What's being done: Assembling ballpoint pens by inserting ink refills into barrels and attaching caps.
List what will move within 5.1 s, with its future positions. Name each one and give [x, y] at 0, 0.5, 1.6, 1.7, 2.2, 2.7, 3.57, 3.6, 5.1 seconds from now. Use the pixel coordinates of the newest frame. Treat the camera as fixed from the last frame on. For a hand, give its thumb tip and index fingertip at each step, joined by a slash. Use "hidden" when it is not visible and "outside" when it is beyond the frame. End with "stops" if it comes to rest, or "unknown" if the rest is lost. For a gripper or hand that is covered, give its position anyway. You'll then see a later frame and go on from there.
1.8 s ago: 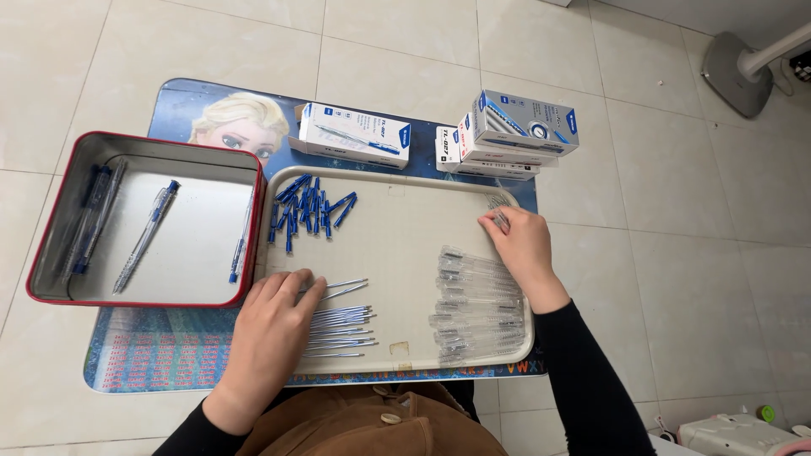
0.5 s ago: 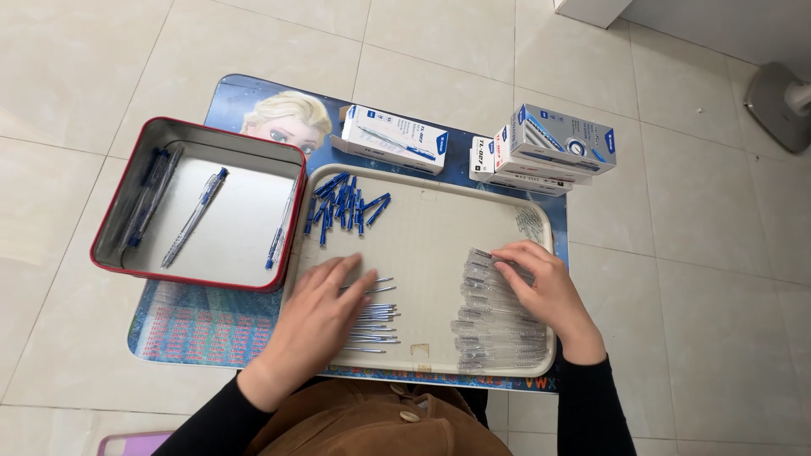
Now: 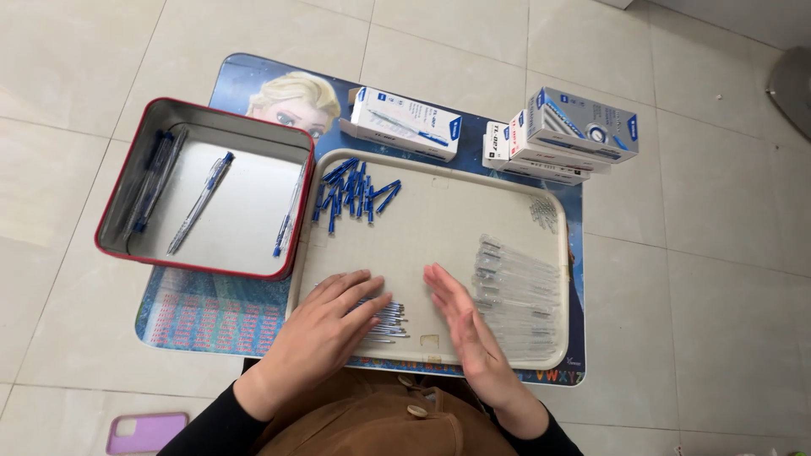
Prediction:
clear pen with blue clicker (barrel): [200, 203] [207, 201] [463, 300] [463, 303] [460, 289] [478, 274] [469, 262] [467, 262] [546, 207]
bunch of ink refills: [374, 322] [357, 315] stops
blue pen clicker: [224, 163] [220, 174] [444, 301] [444, 306] [437, 300] [391, 246] [358, 190] [356, 188] hidden
thin ink refill: hidden hidden hidden hidden hidden [435, 261] hidden hidden [361, 275]
left hand: [377, 322]/[387, 296] [215, 210]/[196, 205] [428, 309]/[437, 297] [430, 319]/[438, 303] [424, 300]/[420, 298] [370, 232]/[380, 236] [350, 225]/[365, 204] [349, 223]/[364, 201] [345, 286]/[353, 275]
right hand: [465, 308]/[434, 266] [546, 272]/[496, 226] [464, 325]/[462, 301] [463, 329]/[462, 304] [460, 318]/[461, 307] [461, 292]/[459, 277] [470, 287]/[456, 274] [471, 285]/[455, 274] [543, 222]/[551, 217]

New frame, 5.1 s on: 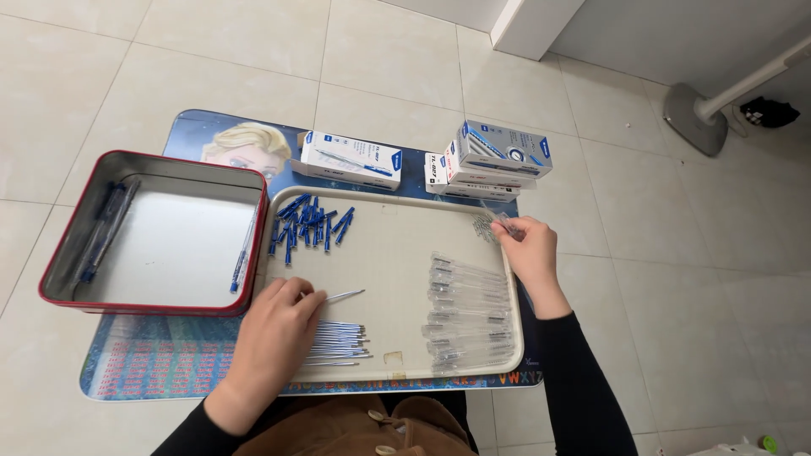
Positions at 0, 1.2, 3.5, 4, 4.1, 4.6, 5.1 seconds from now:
clear pen with blue clicker (barrel): [502, 224] [470, 268] [481, 258] stops
clear pen with blue clicker (barrel): [110, 232] [110, 232] [110, 232] [110, 232] [110, 232] [110, 232] [148, 219]
blue pen clicker: hidden hidden hidden hidden hidden [165, 148] [177, 190]
left hand: [313, 308]/[321, 297] [125, 240]/[112, 233] unknown
right hand: [494, 229]/[500, 225] [485, 271]/[455, 260] outside [493, 413]/[489, 425] [538, 391]/[529, 399] [512, 308]/[511, 290] [509, 331]/[514, 307]

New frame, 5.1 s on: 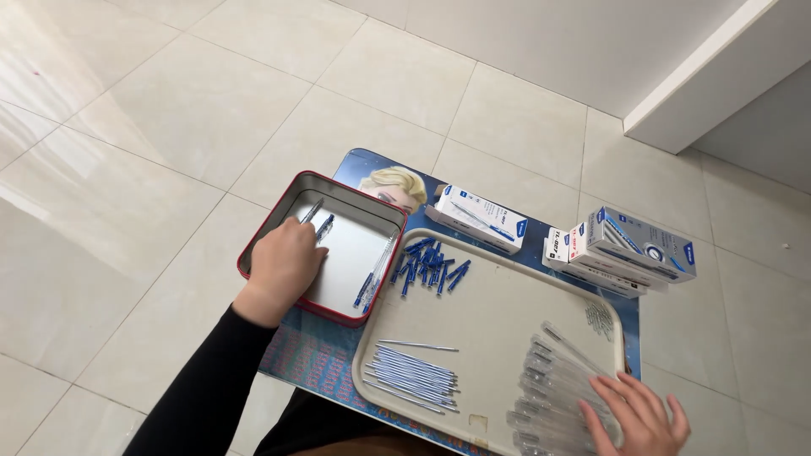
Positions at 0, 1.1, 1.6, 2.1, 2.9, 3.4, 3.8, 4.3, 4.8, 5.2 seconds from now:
clear pen with blue clicker (barrel): [310, 244] [521, 385] [520, 384] [530, 385] [524, 370] [509, 346] [537, 346] [546, 350] [576, 313] [553, 336]
blue pen clicker: [326, 225] [489, 365] [483, 365] [492, 364] [437, 276] hidden hidden hidden hidden hidden
thin ink refill: hidden hidden hidden hidden hidden [467, 356] [423, 344] [430, 329] [403, 326] [410, 338]
left hand: [321, 250]/[306, 245] [478, 371]/[486, 348] [472, 359]/[462, 368] [474, 365]/[476, 357] [422, 300]/[431, 290] [461, 369]/[471, 351] [436, 352]/[449, 346] [426, 336]/[435, 328] [394, 333]/[406, 322] [402, 341]/[416, 333]
right hand: [584, 412]/[592, 388] [499, 393]/[495, 357] [495, 389]/[495, 364] [495, 386]/[495, 372] [510, 377]/[507, 361] [501, 367]/[489, 351] [517, 354]/[503, 325] [519, 352]/[512, 351] [562, 329]/[569, 320] [559, 348]/[542, 324]

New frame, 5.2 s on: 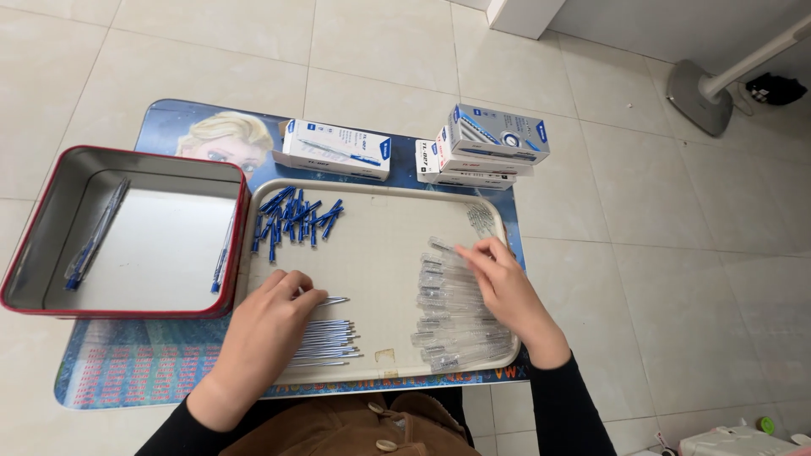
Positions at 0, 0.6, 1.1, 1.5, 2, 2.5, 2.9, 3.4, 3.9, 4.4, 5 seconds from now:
clear pen with blue clicker (barrel): [98, 234] [89, 237] [188, 273] [382, 345] [399, 333] [402, 333] [401, 331] [410, 328] [420, 321] [422, 300] [447, 291]
blue pen clicker: [76, 275] hidden hidden hidden [362, 329] [367, 329] [366, 328] [349, 327] [332, 271] hidden hidden
thin ink refill: [312, 300] [294, 317] stops
thin ink refill: hidden hidden hidden hidden hidden hidden hidden hidden hidden [388, 307] [340, 304]
left hand: [304, 305]/[319, 292] [107, 252]/[86, 249] [188, 278]/[179, 257] [368, 358]/[360, 344] [344, 347]/[348, 321] [348, 347]/[352, 331] [347, 345]/[353, 325] [328, 322]/[322, 337] [320, 315]/[322, 305] [358, 295]/[360, 267] [332, 314]/[343, 308]
right hand: [474, 268]/[454, 248] [461, 305]/[452, 279] [432, 322]/[427, 293] [386, 358]/[368, 336] [393, 348]/[383, 325] [395, 346]/[386, 326] [393, 345]/[383, 324] [396, 342]/[393, 328] [402, 335]/[401, 321] [408, 313]/[391, 310] [439, 305]/[423, 290]

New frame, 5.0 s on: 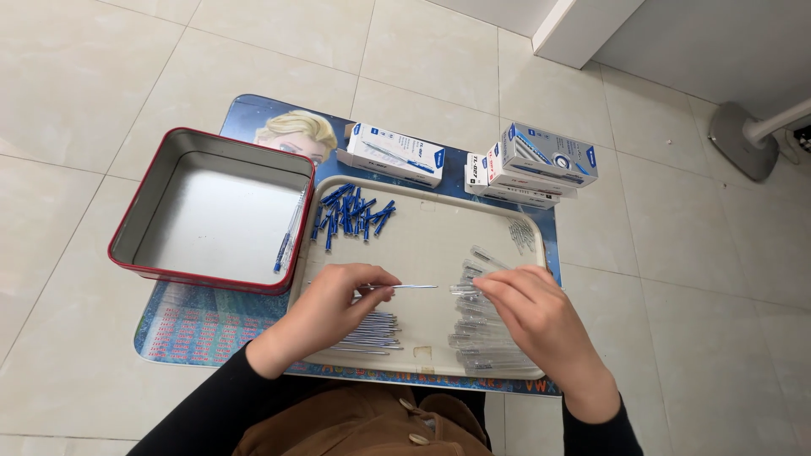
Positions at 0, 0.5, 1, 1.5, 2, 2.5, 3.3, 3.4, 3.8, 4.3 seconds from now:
clear pen with blue clicker (barrel): [494, 289] [509, 317] hidden hidden hidden hidden hidden hidden hidden hidden
clear pen with blue clicker (barrel): [288, 236] [288, 236] [288, 231] [288, 227] [272, 222] [292, 219] [459, 320] [459, 320] [460, 319] [467, 313]
clear pen with blue clicker (barrel): hidden hidden hidden [297, 229] [282, 223] [280, 224] stops
blue pen clicker: [280, 258] hidden hidden hidden [259, 234] [310, 256] [428, 308] [428, 309] [428, 308] [423, 300]
thin ink refill: [397, 286] [366, 275] [357, 286] [357, 286] [357, 286] [357, 286] hidden hidden hidden hidden
left hand: [388, 294]/[397, 291] [357, 284]/[368, 267] [339, 279]/[343, 263] [279, 267]/[264, 250] [264, 252]/[244, 250] [274, 239]/[275, 219] [402, 317]/[411, 302] [402, 317]/[410, 302] [405, 316]/[409, 305] [397, 298]/[396, 299]
right hand: [487, 300]/[474, 283] [507, 324]/[499, 311] [487, 339]/[481, 324] [488, 335]/[484, 319] [491, 328]/[488, 310] [472, 318]/[474, 292] [434, 329]/[437, 309] [433, 329]/[437, 308] [432, 328]/[436, 308] [438, 322]/[439, 308]

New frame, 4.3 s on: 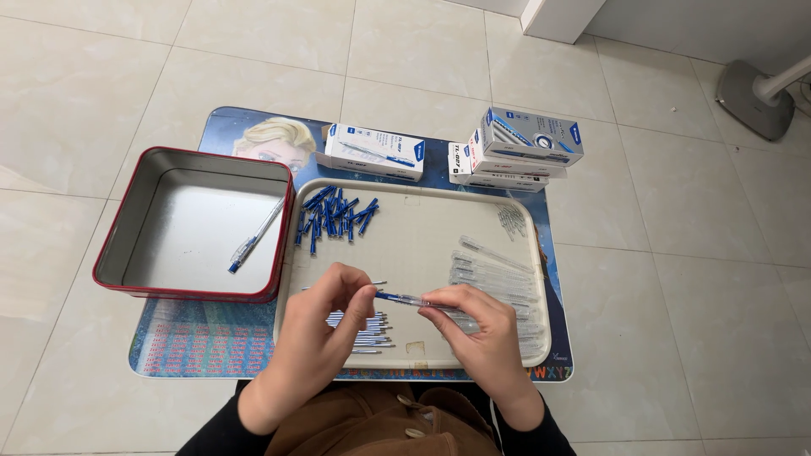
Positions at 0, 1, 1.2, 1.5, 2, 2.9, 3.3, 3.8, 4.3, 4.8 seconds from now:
clear pen with blue clicker (barrel): [441, 305] [449, 290] [447, 278] [469, 269] [496, 303] hidden hidden hidden hidden hidden
clear pen with blue clicker (barrel): [257, 234] [257, 234] [257, 234] [257, 234] [257, 234] [258, 236] [218, 241] [431, 322] [433, 316] [442, 306]
blue pen clicker: [390, 296] [359, 224] hidden hidden hidden hidden hidden hidden hidden hidden
blue pen clicker: [238, 260] [238, 260] [238, 260] [238, 260] [238, 260] hidden hidden [396, 318] [397, 312] [373, 300]
thin ink refill: hidden [419, 291] [409, 283] [401, 285] [347, 287] hidden hidden hidden hidden hidden
left hand: [373, 297]/[372, 298] [371, 235]/[361, 241] [399, 291]/[411, 284] [379, 298]/[390, 295] [337, 294]/[344, 281] [252, 254]/[230, 251] [223, 249]/[210, 240] [382, 330]/[385, 315] [386, 315]/[382, 317] [353, 304]/[350, 298]
right hand: [421, 317]/[421, 302] [437, 299]/[428, 287] [444, 294]/[422, 281] [461, 290]/[440, 272] [499, 314]/[492, 299] [480, 321]/[477, 300] [460, 318]/[460, 298] [426, 332]/[419, 312] [426, 327]/[416, 312] [429, 321]/[427, 306]

